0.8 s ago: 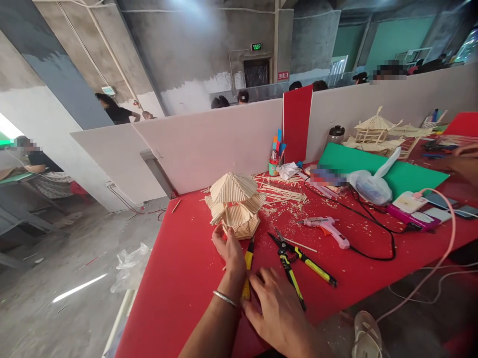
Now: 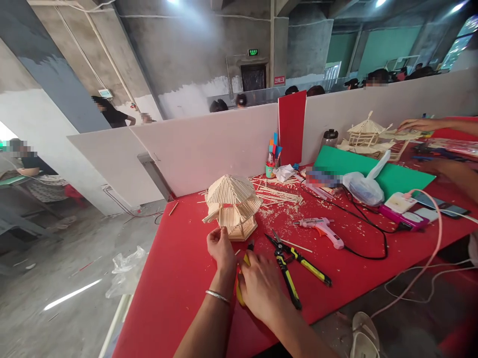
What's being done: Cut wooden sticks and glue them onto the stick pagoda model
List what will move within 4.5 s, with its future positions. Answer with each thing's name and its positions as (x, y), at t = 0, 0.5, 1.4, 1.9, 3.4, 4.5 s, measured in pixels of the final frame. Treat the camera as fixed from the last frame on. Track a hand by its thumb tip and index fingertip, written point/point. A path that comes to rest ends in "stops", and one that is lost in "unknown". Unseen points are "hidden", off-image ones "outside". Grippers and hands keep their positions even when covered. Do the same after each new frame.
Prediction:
yellow utility knife: (243, 273) (249, 267) (259, 244) (249, 241) stops
left hand: (223, 226)/(220, 229) (229, 230)/(226, 226) (236, 233)/(235, 229) (227, 234)/(228, 229) (229, 240)/(230, 244) (230, 240)/(231, 247)
right hand: (245, 275)/(239, 264) (246, 278)/(244, 264) (254, 258)/(253, 244) (267, 246)/(265, 246) (242, 242)/(237, 245) (236, 246)/(233, 250)

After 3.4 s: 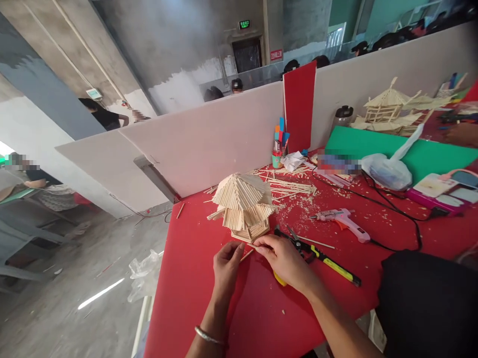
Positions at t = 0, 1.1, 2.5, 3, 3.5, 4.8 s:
short wooden stick piece: hidden hidden hidden (285, 207) (258, 239) (250, 225)
left hand: (244, 245)/(245, 248) (244, 246)/(246, 251) (256, 247)/(258, 252) unknown
right hand: (258, 246)/(253, 249) (252, 250)/(249, 254) (288, 197)/(292, 192) (286, 207)/(285, 207) (259, 238)/(258, 241) (252, 227)/(251, 232)

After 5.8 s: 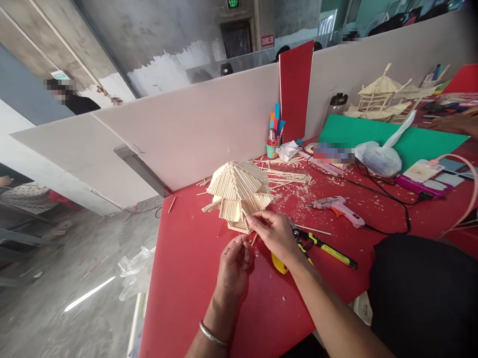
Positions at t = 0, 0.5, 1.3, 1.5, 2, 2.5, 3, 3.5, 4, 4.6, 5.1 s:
black and yellow snips: (304, 238) (304, 238) (304, 238) (304, 238) (293, 236) (301, 241) (317, 239) (301, 246) (294, 245) (289, 248) (291, 249)
short wooden stick piece: (246, 212) (246, 213) (246, 239) (239, 237) (246, 239) (249, 240) (260, 243) stops
left hand: (242, 237)/(249, 240) (243, 238)/(249, 241) (246, 239)/(246, 247) (243, 237)/(245, 246) (249, 239)/(249, 247) (252, 241)/(251, 249) (266, 246)/(261, 250) (269, 251)/(267, 254) (268, 247)/(266, 250) (267, 249)/(264, 251) (272, 254)/(268, 256)
right hand: (248, 217)/(248, 224) (249, 215)/(248, 224) (253, 244)/(254, 251) (266, 236)/(268, 239) (289, 234)/(291, 232) (306, 267)/(302, 234) (318, 258)/(309, 228) (303, 269)/(291, 239) (300, 265)/(285, 239) (290, 265)/(290, 233) (291, 262)/(291, 233)

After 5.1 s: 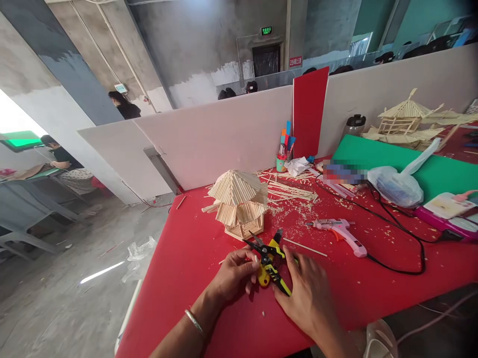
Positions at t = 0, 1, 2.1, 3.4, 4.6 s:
black and yellow snips: (267, 257) (271, 255) (263, 260) (254, 263) (255, 265)
left hand: (259, 263)/(255, 265) (252, 251)/(249, 252) stops
right hand: (279, 277)/(284, 248) (289, 282)/(288, 245) (284, 289)/(279, 253) (280, 290)/(274, 261) (280, 287)/(277, 264)

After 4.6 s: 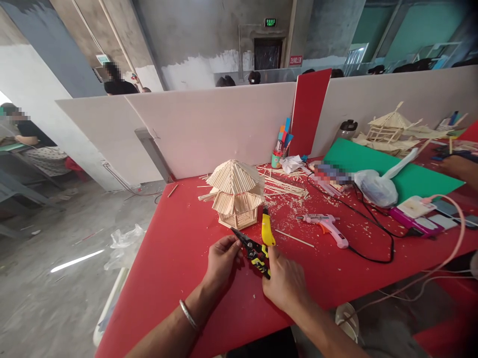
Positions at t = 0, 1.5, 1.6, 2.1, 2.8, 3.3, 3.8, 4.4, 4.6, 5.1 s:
left hand: (243, 240)/(243, 243) (245, 244)/(243, 248) (245, 244)/(244, 249) (243, 242)/(243, 245) (246, 243)/(242, 248) (240, 237)/(238, 243) (234, 237)/(231, 239) (237, 242)/(236, 241) (237, 243)/(237, 243) (238, 244)/(237, 247)
right hand: (269, 275)/(268, 253) (279, 284)/(270, 254) (279, 284)/(271, 256) (276, 285)/(268, 252) (270, 284)/(268, 255) (277, 282)/(275, 253) (272, 285)/(270, 251) (263, 287)/(260, 249) (263, 287)/(259, 251) (262, 289)/(258, 254)

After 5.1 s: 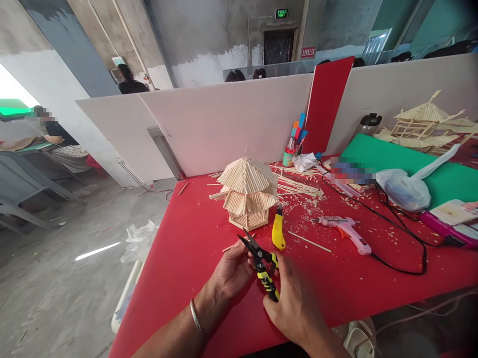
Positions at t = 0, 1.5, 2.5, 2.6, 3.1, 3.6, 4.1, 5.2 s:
black and yellow snips: (259, 257) (260, 257) (260, 259) (260, 259) (260, 259) (260, 258) (262, 260) (269, 272)
short wooden stick piece: (246, 245) (246, 246) (246, 247) (246, 247) (246, 247) (246, 246) (247, 245) (256, 243)
right hand: (275, 292)/(269, 255) (277, 291)/(271, 256) (276, 291)/(272, 259) (276, 293)/(271, 258) (277, 292)/(270, 260) (276, 292)/(272, 257) (280, 291)/(273, 264) (265, 246)/(260, 247)

